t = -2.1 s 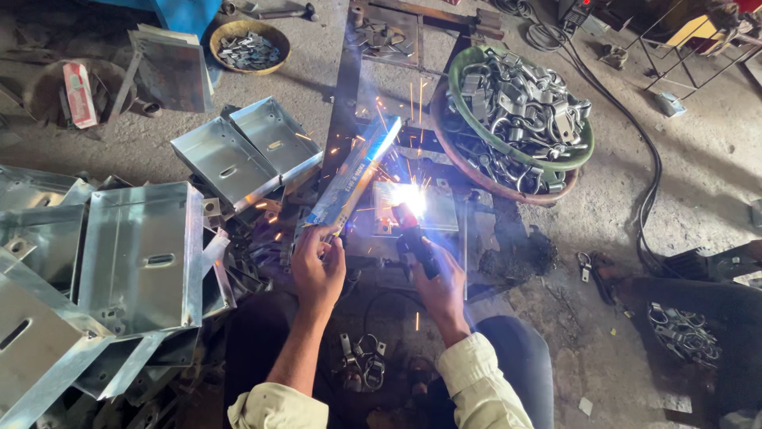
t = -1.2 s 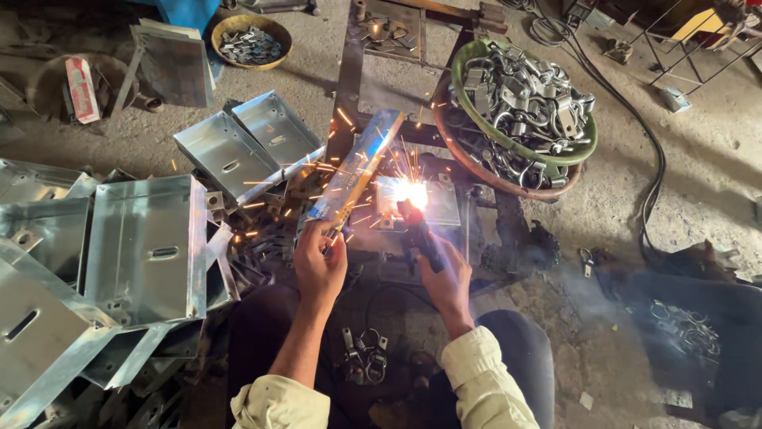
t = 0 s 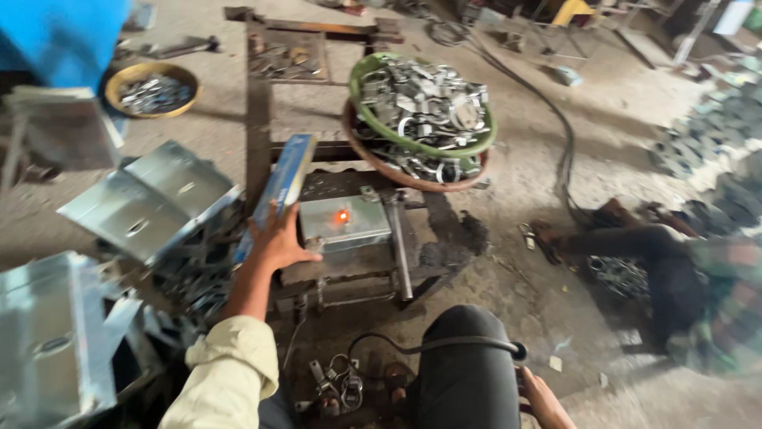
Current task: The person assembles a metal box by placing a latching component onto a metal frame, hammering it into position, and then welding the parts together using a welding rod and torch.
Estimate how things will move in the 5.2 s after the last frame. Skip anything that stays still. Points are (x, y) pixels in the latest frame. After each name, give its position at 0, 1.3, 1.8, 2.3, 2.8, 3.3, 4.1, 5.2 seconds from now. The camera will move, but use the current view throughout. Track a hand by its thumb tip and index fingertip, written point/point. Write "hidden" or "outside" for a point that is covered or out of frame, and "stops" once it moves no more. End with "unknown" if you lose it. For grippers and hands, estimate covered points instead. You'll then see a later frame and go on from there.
galvanized metal box with slot: outside outside outside outside (290, 245) (343, 239) (374, 267) (356, 251)
left hand: (320, 262)/(293, 202) (312, 212)/(297, 188) (138, 332)/(80, 319) outside (286, 265)/(287, 258) (350, 281)/(350, 251) (385, 312)/(370, 305) (325, 262)/(327, 271)
right hand: (520, 362)/(501, 365) (556, 338)/(556, 332) (379, 297)/(374, 288) (370, 302)/(366, 292) (368, 274)/(361, 262) (442, 189)/(447, 176) (462, 146)/(470, 147) (358, 299)/(363, 283)

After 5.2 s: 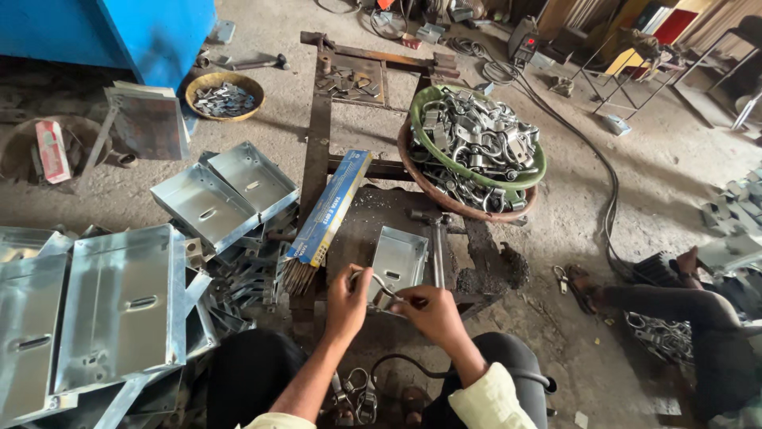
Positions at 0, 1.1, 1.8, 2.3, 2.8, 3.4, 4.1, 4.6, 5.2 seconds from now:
galvanized metal box with slot: (398, 265) (395, 278) (395, 280) (396, 284) (396, 303) (390, 283) (388, 288) stops
metal ring latch: (383, 290) (389, 271) (396, 278) (393, 293) (386, 276) (392, 285) (395, 288) (392, 289) (386, 296)
ball-peen hammer: (437, 248) (439, 253) (437, 255) (433, 271) (435, 266) (433, 263) (493, 293) (548, 329) (438, 295)
left hand: (369, 271)/(368, 279) (392, 293)/(397, 281) (400, 298)/(408, 291) (395, 296)/(395, 288) (389, 291)/(390, 281) (397, 317)/(402, 305) (397, 319)/(403, 310) (398, 345)/(397, 316) (398, 346)/(389, 324)
right hand: (395, 309)/(400, 296) (415, 316)/(420, 290) (427, 306)/(445, 293) (433, 302)/(445, 297) (418, 329)/(415, 313) (424, 303)/(436, 301) (469, 335)/(483, 301) (497, 367)/(539, 340) (437, 343)/(454, 304)

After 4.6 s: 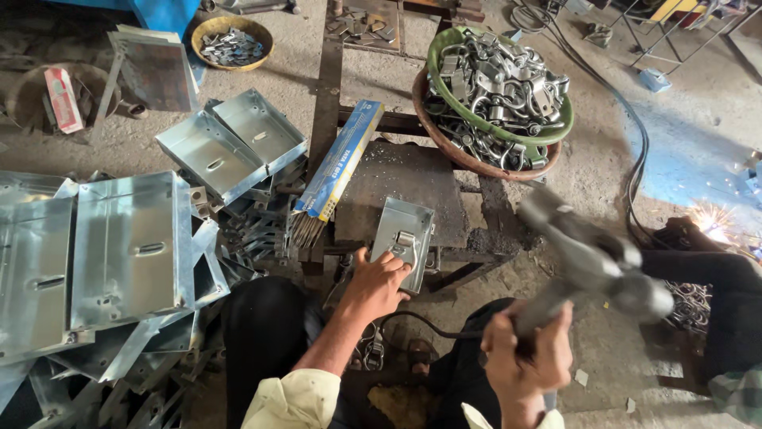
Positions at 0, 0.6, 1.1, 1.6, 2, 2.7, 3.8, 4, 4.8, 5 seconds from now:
red and black welding electrode holder: hidden hidden hidden hidden hidden hidden (560, 322) (598, 283) (439, 234) (432, 226)
galvanized metal box with slot: (402, 242) (400, 245) (406, 226) (392, 181) (388, 182) (378, 167) (399, 198) stops
ball-peen hammer: (566, 284) (451, 250) (476, 250) (454, 223) (426, 208) (456, 214) stops
left hand: (408, 298)/(408, 270) (408, 299)/(399, 278) (425, 233)/(402, 243) (400, 132)/(387, 152) (393, 135)/(383, 154) (351, 145)/(367, 155) (394, 194)/(398, 181) (393, 197)/(400, 185) (397, 188)/(397, 181) (397, 184)/(397, 180)
right hand: (508, 320)/(554, 294) (447, 297)/(466, 258) (463, 290)/(482, 257) (445, 274)/(464, 242) (425, 250)/(437, 216) (472, 230)/(477, 208) (579, 339)/(567, 324) (616, 304)/(604, 278) (435, 238)/(451, 226) (413, 237)/(441, 220)

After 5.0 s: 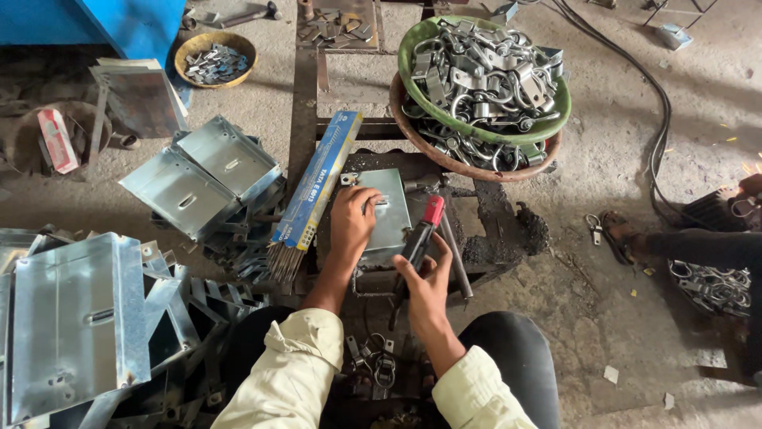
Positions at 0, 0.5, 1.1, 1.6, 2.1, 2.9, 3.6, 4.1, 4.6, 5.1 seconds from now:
red and black welding electrode holder: (420, 242) (406, 236) (401, 233) (401, 232) (400, 232) (403, 230) (409, 228) (402, 230) stops
right hand: (397, 258)/(432, 233) (380, 263)/(419, 230) (375, 260)/(413, 228) (374, 259)/(411, 226) (375, 257)/(411, 224) (375, 255)/(410, 223) (383, 250)/(415, 223) (382, 253)/(415, 227) stops

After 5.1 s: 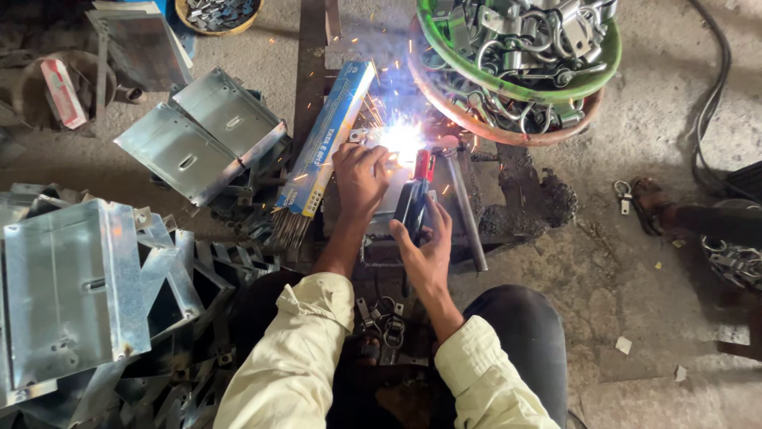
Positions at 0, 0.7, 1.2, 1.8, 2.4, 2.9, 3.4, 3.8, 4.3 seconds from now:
red and black welding electrode holder: (414, 198) (553, 221) (579, 339) hidden hidden hidden (605, 346) (550, 210) (435, 208)
galvanized metal box with slot: (391, 173) (399, 171) (399, 180) (383, 155) (408, 235) (407, 232) (403, 173) (404, 180) (400, 181)
left hand: (381, 158)/(385, 150) (387, 157)/(391, 149) (428, 218)/(360, 197) (364, 187)/(363, 190) (347, 274)/(413, 269) (383, 264)/(401, 250) (353, 203)/(345, 148) (348, 223)/(349, 195) (357, 218)/(346, 197)
right hand: (394, 225)/(428, 194) (595, 244)/(565, 226) (584, 350)/(567, 353) (633, 352)/(637, 345) (413, 345)/(414, 301) (621, 363)/(615, 376) (636, 335)/(611, 314) (579, 220)/(546, 196) (421, 234)/(447, 200)

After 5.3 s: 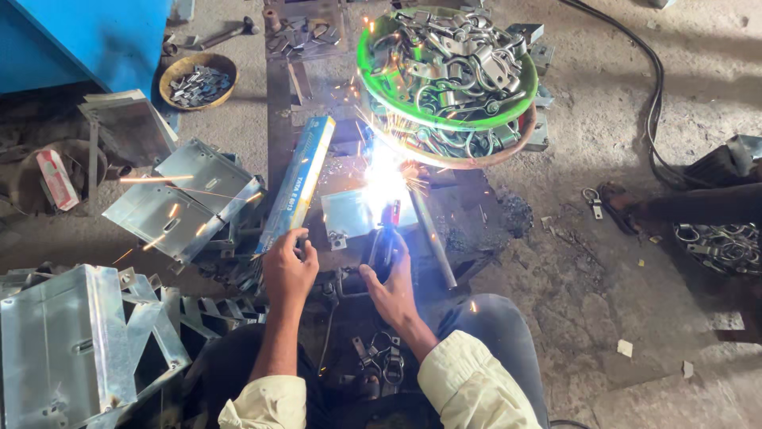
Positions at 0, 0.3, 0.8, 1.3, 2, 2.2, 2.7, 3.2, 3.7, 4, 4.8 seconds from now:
red and black welding electrode holder: (383, 242) (386, 241) (387, 240) (388, 233) (366, 236) (366, 237) (369, 239) (371, 242) (374, 239) (374, 240) (394, 225)
blue and yellow welding rod box: (298, 185) (299, 184) (297, 185) (281, 190) (289, 179) stops
left hand: (309, 244)/(304, 231) (308, 243)/(305, 231) (310, 243)/(306, 232) (310, 241)/(306, 230) (286, 233)/(276, 220) (287, 237)/(277, 223) (285, 237)/(275, 223) (284, 237)/(274, 223) (281, 236)/(271, 225) (279, 236)/(270, 225) (285, 240)/(271, 218)
right hand: (363, 267)/(392, 230) (368, 270)/(394, 230) (371, 268)/(393, 229) (367, 260)/(399, 229) (384, 265)/(370, 243) (384, 264)/(369, 243) (386, 264)/(379, 245) (378, 257)/(375, 241) (383, 261)/(377, 239) (388, 263)/(378, 238) (403, 252)/(412, 230)

